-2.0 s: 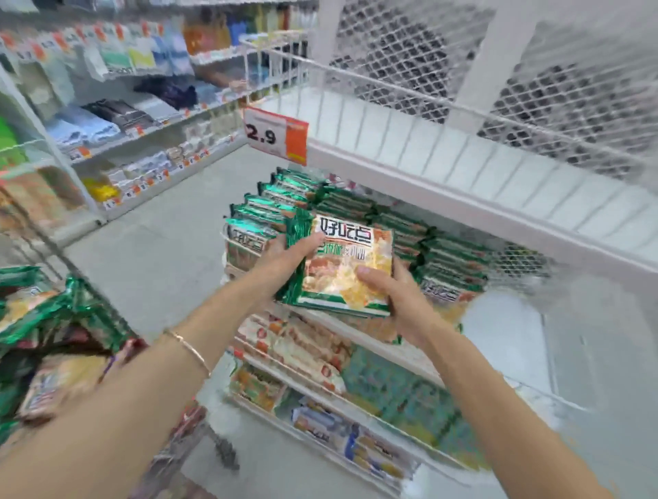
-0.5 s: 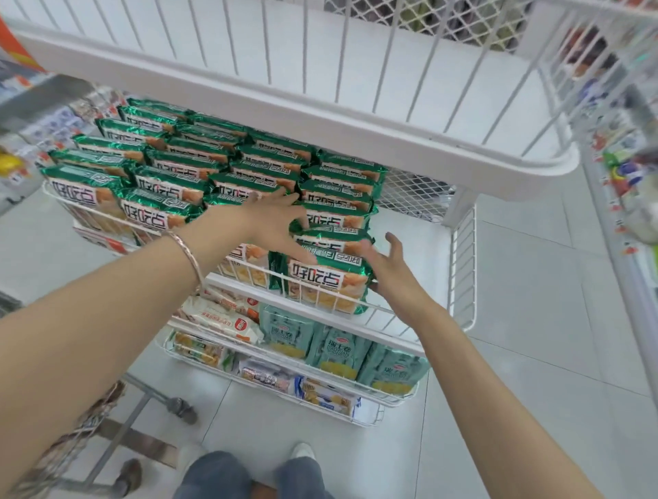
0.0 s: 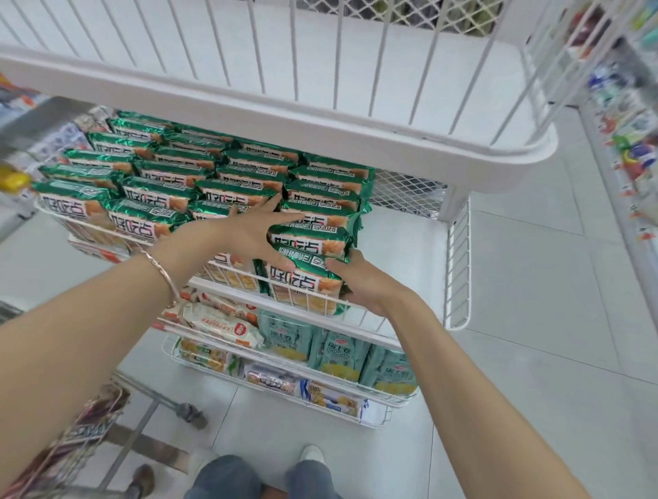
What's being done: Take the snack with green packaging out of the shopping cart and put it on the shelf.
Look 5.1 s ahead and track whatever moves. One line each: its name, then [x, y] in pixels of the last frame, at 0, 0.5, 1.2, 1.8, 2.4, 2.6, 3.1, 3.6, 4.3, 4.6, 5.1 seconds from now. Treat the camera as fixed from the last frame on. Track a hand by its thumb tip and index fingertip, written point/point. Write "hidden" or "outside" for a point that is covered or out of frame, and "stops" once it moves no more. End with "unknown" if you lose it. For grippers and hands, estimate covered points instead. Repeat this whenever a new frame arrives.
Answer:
green biscuit pack: hidden hidden hidden outside outside outside outside outside outside outside [316, 206]
green biscuit pack: hidden hidden hidden outside outside outside outside outside outside [13, 238] [341, 214]
left hand: [297, 271]/[307, 213] [300, 267]/[298, 206] [261, 259]/[254, 205] outside outside outside outside outside outside outside/[17, 228] [343, 169]/[317, 170]
right hand: [318, 257]/[337, 251] [314, 258]/[315, 225] [298, 261]/[307, 224] [5, 374]/[17, 366] outside outside outside outside outside [47, 235]/[98, 211] [369, 216]/[381, 193]

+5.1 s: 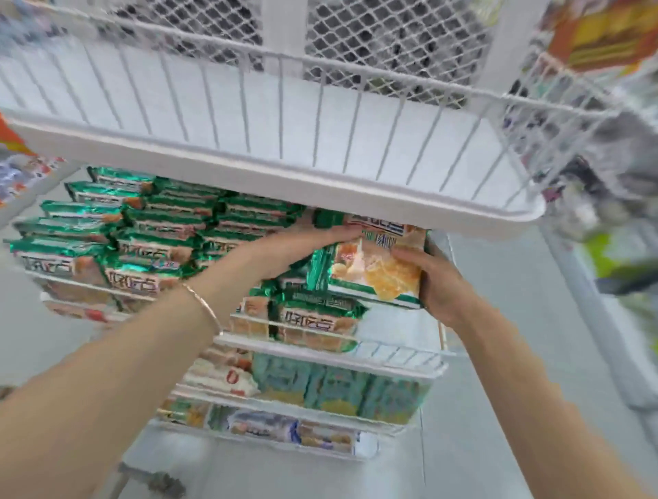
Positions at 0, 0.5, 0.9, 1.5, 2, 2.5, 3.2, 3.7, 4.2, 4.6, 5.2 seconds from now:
green biscuit pack: [334, 252] [420, 228] [403, 223] [403, 223] [403, 223] hidden hidden hidden hidden hidden hidden
green biscuit pack: [372, 262] [424, 261] [414, 263] [421, 249] stops
left hand: [376, 225]/[330, 218] [407, 262]/[402, 206] [390, 271]/[390, 203] [386, 268]/[391, 205] [246, 266]/[227, 230] outside outside outside outside outside outside
right hand: [390, 261]/[393, 238] [417, 267]/[454, 229] [419, 259]/[439, 215] [417, 270]/[420, 220] [348, 260]/[357, 231] [47, 368]/[28, 330] outside outside outside outside outside

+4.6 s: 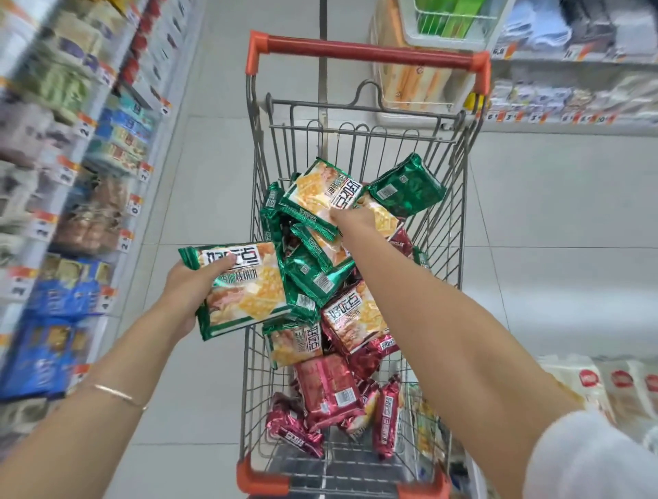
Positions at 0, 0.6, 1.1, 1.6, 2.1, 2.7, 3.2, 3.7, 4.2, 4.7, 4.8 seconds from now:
green biscuit pack: [242, 288] [327, 312] outside hidden hidden hidden hidden hidden hidden hidden hidden
green biscuit pack: [321, 196] [374, 266] outside hidden hidden hidden hidden hidden hidden hidden hidden
left hand: [237, 258]/[227, 264] [351, 219]/[330, 238] outside unknown
right hand: [329, 214]/[342, 217] [389, 241]/[409, 224] outside unknown

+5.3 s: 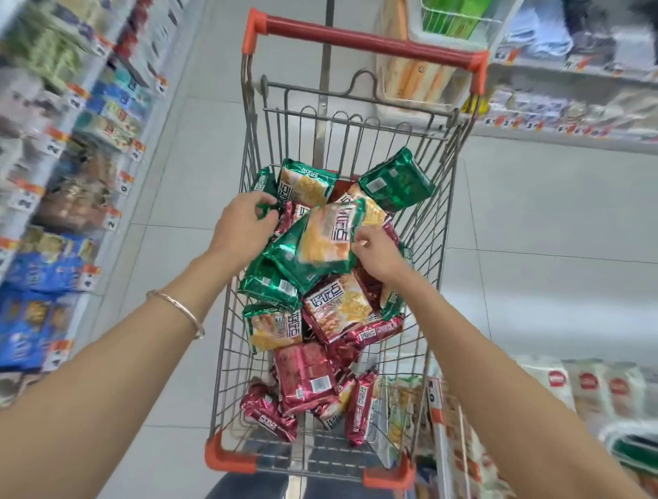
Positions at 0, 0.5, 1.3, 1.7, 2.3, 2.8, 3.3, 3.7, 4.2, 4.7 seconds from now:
green biscuit pack: [329, 234] [299, 250] [318, 225] [453, 336] outside hidden hidden hidden hidden hidden
green biscuit pack: [393, 293] [396, 280] [423, 254] [504, 373] hidden hidden hidden hidden hidden hidden
left hand: [277, 211]/[276, 199] [315, 236]/[292, 232] [333, 190]/[280, 184] [581, 339]/[498, 324] unknown
right hand: [355, 244]/[358, 255] [410, 256]/[412, 264] [467, 265]/[460, 247] [572, 403]/[514, 372] unknown

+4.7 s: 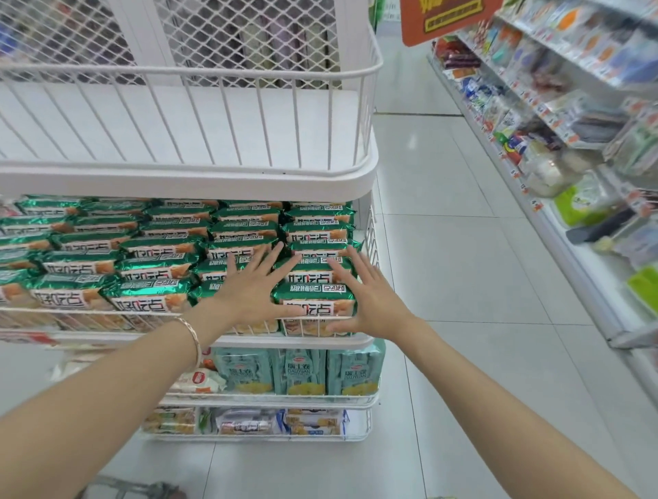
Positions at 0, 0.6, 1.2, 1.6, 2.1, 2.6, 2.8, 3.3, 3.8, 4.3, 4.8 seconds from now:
left hand: [304, 310]/[300, 253] [304, 306]/[297, 252] outside outside outside outside outside outside outside outside outside
right hand: [323, 327]/[329, 259] [315, 301]/[317, 265] [66, 361]/[63, 349] outside outside outside outside outside outside outside outside

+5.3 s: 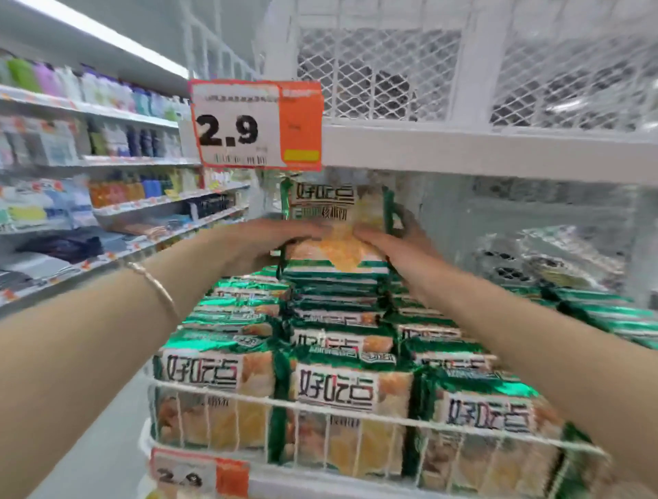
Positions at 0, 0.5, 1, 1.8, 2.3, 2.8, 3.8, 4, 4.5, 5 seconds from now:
green biscuit pack: [334, 273] [339, 240] [343, 212] hidden hidden hidden hidden hidden hidden hidden
green biscuit pack: [335, 226] [344, 246] [342, 256] [343, 263] stops
left hand: [343, 245]/[340, 244] [335, 266]/[301, 185] [331, 292]/[335, 206] outside unknown
right hand: [346, 227]/[380, 205] [359, 287]/[379, 226] [359, 289]/[351, 219] [83, 406]/[113, 368] outside outside outside unknown

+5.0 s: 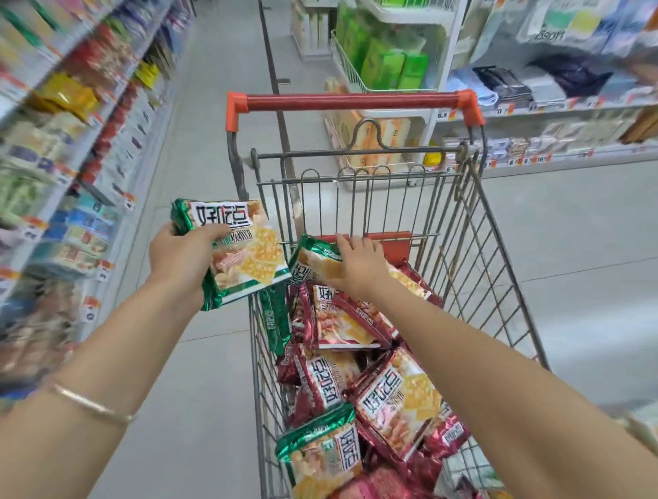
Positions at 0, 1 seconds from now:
green biscuit pack: [232, 250] outside
green biscuit pack: [319, 261] outside
left hand: [230, 226]/[215, 219] outside
right hand: [323, 277]/[340, 236] outside

